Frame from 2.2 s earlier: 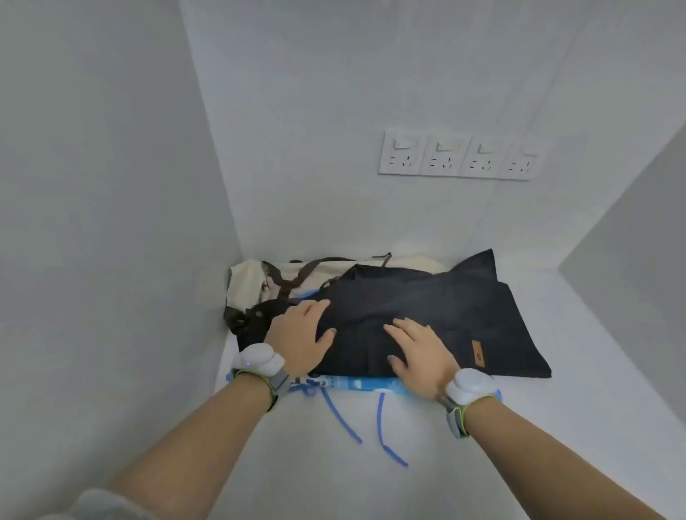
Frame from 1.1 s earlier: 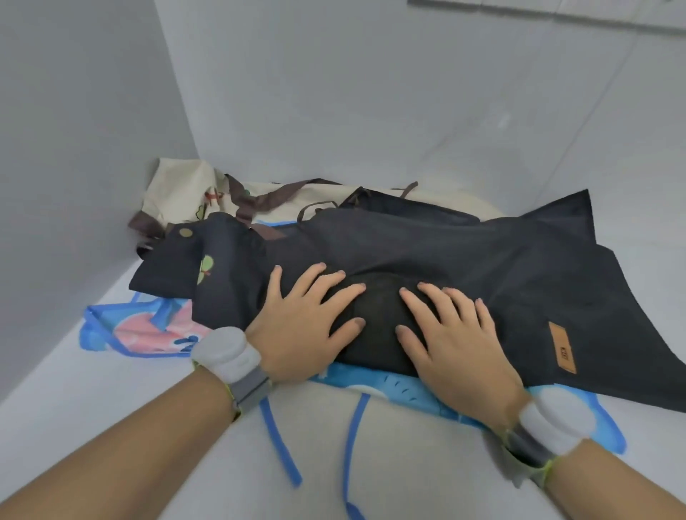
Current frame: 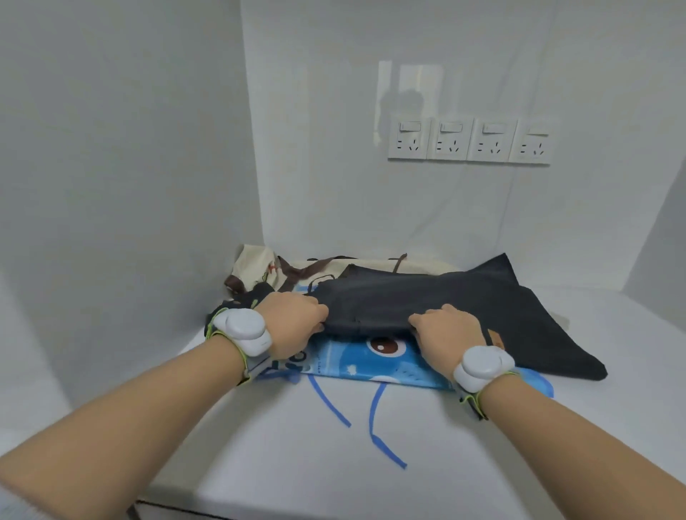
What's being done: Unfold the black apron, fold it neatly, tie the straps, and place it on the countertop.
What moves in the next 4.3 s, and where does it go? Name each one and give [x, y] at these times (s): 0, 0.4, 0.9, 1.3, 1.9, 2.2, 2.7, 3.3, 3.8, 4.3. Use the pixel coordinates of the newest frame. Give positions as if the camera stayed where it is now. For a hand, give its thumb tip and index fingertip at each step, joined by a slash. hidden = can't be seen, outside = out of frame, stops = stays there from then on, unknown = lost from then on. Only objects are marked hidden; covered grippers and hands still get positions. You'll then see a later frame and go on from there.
black apron with brown straps: [413, 306] [365, 343] [413, 411] [429, 399] [424, 393] [376, 390] [378, 388] [414, 381] [431, 390] [430, 404]
left hand: [325, 320]/[318, 318] [379, 426]/[368, 422] [504, 419]/[504, 422] [354, 325]/[348, 313] [328, 325]/[347, 320] [279, 349]/[291, 341] [299, 355]/[311, 335] [436, 335]/[434, 322] [445, 361]/[438, 337] [457, 369]/[468, 349]
right hand: [420, 327]/[416, 327] [426, 335]/[415, 334] [518, 391]/[494, 369] [535, 370]/[486, 343] [370, 332]/[375, 313] [307, 349]/[310, 331] [324, 343]/[333, 343] [570, 333]/[538, 310] [598, 344]/[580, 338] outside/[655, 423]

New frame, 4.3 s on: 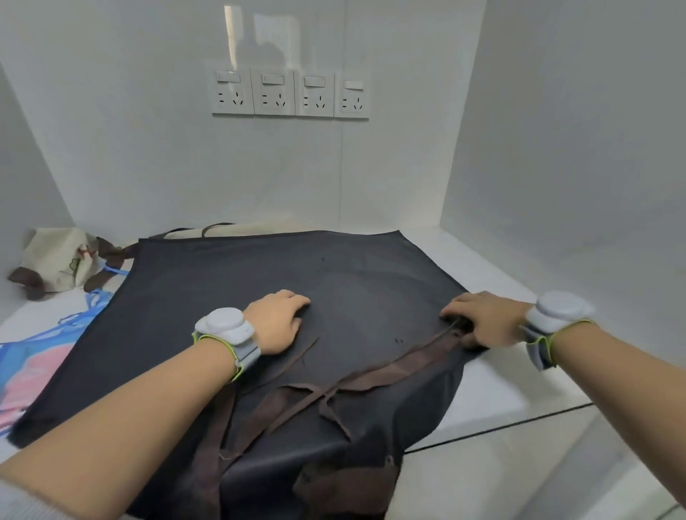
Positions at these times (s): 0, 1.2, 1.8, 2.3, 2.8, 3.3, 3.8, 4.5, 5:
black apron with brown straps: [289, 354] [286, 364] [281, 327] [283, 322] [295, 326] [298, 349] [295, 359] [296, 369] [296, 365]
left hand: [298, 316]/[310, 296] [257, 291]/[248, 277] [263, 272]/[256, 256] [261, 271]/[255, 255] [327, 281]/[319, 263] [329, 307]/[328, 276] [306, 295]/[315, 284] [307, 326]/[321, 293] [112, 331]/[143, 307]
right hand: [463, 343]/[441, 318] [327, 271]/[328, 273] [295, 241]/[296, 235] [326, 238]/[325, 234] [373, 223]/[372, 222] [401, 273]/[393, 272] [457, 288]/[446, 284] [351, 294]/[340, 285] [258, 321]/[257, 297]

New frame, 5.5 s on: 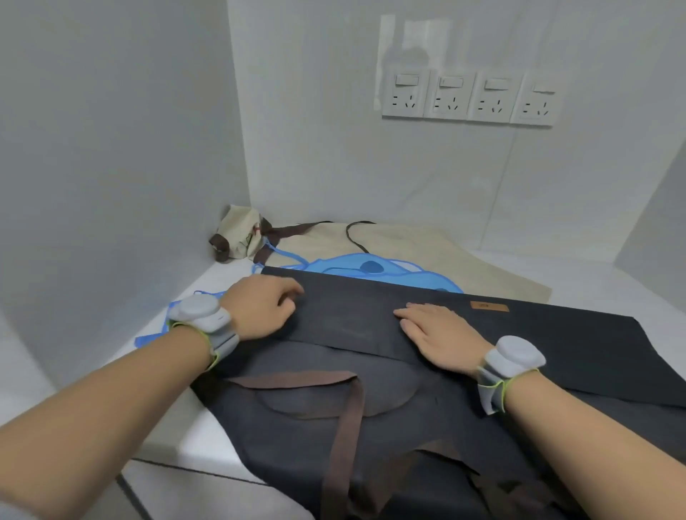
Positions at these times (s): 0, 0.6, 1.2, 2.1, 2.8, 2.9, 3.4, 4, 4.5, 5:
black apron with brown straps: [429, 381] [421, 383] [417, 368] [404, 319] [421, 363] [425, 369] [421, 381] [407, 322] [410, 329] [402, 305]
left hand: [292, 296]/[304, 290] [361, 263]/[350, 276] [358, 252]/[344, 255] [378, 274]/[373, 270] [466, 387]/[448, 354] [470, 393]/[460, 357] [426, 505]/[412, 485] [369, 336]/[383, 331] [356, 341]/[366, 340] [356, 242]/[354, 240]
right hand: [404, 319]/[394, 311] [491, 283]/[498, 301] [483, 275]/[487, 279] [439, 286]/[435, 289] [525, 408]/[550, 421] [531, 436]/[525, 424] [505, 497]/[525, 497] [479, 337]/[474, 323] [502, 391]/[485, 364] [470, 263]/[474, 272]

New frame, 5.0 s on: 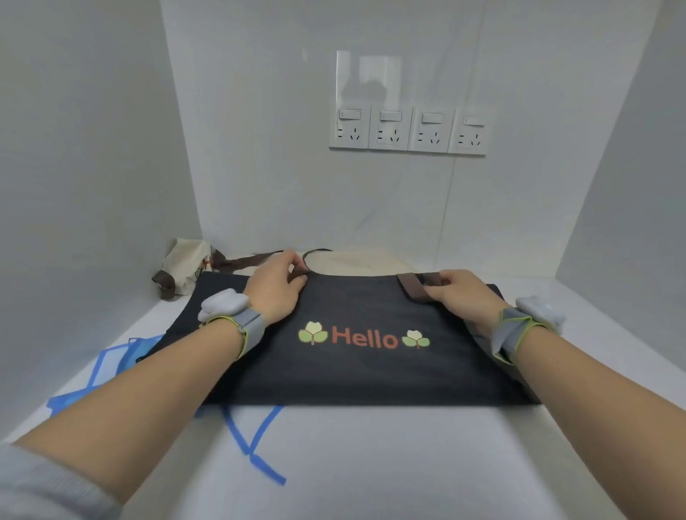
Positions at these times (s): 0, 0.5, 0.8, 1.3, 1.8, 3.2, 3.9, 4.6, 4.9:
black apron with brown straps: [348, 338] [348, 326] [349, 324] [334, 326] [344, 329] [347, 337] [353, 335] [355, 337] [348, 336]
left hand: [303, 275]/[301, 272] [310, 275]/[307, 269] [320, 274]/[321, 264] [497, 358]/[479, 353] [494, 369]/[487, 344] [491, 386]/[506, 385] [508, 365]/[508, 369] [523, 358]/[523, 348] [471, 341]/[467, 326]
right hand: [416, 289]/[421, 298] [407, 285]/[403, 283] [410, 266]/[411, 273] [565, 337]/[552, 342] [557, 342]/[572, 369] [566, 344]/[561, 325] [598, 317]/[600, 302] [614, 376]/[599, 372] [561, 337]/[575, 360]

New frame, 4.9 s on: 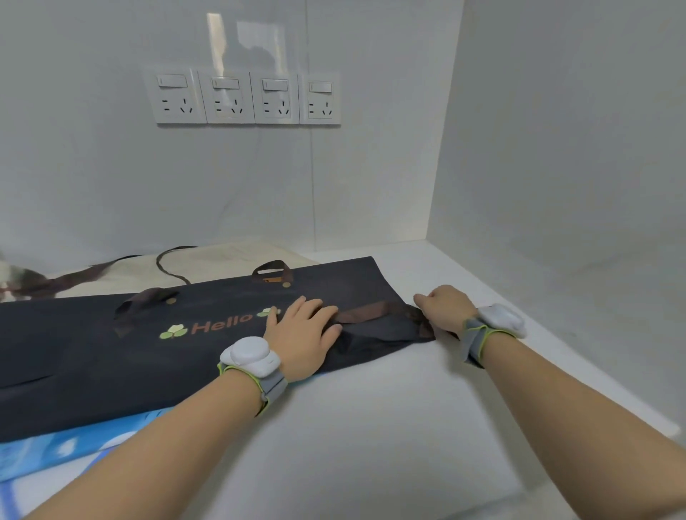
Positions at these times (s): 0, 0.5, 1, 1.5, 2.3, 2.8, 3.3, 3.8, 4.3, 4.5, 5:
black apron with brown straps: [204, 345] [199, 346] [196, 345] [302, 346] [252, 348] [230, 356] [270, 349] [271, 350] [232, 355] [204, 360] [196, 362]
left hand: [336, 321]/[336, 305] [335, 327]/[325, 300] [336, 325]/[326, 296] [400, 350]/[386, 315] [152, 376]/[153, 351] [196, 310]/[212, 327] [278, 333]/[280, 323] [224, 336]/[236, 328] [121, 339]/[135, 317] [68, 366]/[92, 350] [53, 357]/[75, 346]
right hand: [419, 298]/[431, 317] [381, 287]/[392, 295] [398, 285]/[402, 300] [501, 298]/[497, 306] [265, 281]/[268, 290] [229, 263]/[236, 278] [294, 316]/[313, 311] [297, 323]/[307, 314] [209, 267]/[218, 281] [136, 307]/[143, 322] [73, 357]/[63, 365]

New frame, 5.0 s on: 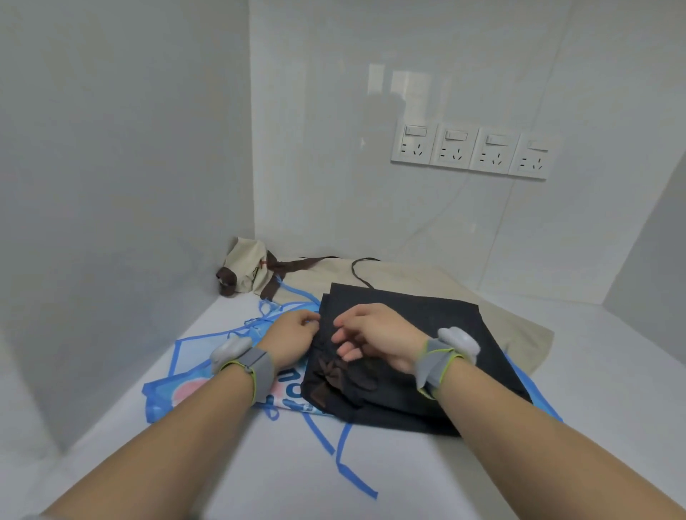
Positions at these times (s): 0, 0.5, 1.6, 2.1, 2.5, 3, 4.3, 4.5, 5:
black apron with brown straps: [407, 359] [422, 363] [449, 378] [432, 383] [425, 381] [429, 378] [436, 367] [437, 376] [432, 373]
left hand: [314, 321]/[320, 317] [349, 351]/[352, 326] [444, 271]/[441, 272] [410, 266]/[408, 279] [383, 261]/[382, 275] [425, 324]/[430, 327] [459, 361]/[456, 375] stops
right hand: [344, 326]/[334, 330] [494, 342]/[507, 362] [519, 312]/[504, 333] [494, 306]/[499, 315] [498, 320]/[495, 307] [523, 337]/[511, 329] [585, 407]/[592, 406] [594, 422]/[589, 416] [575, 401]/[576, 406]

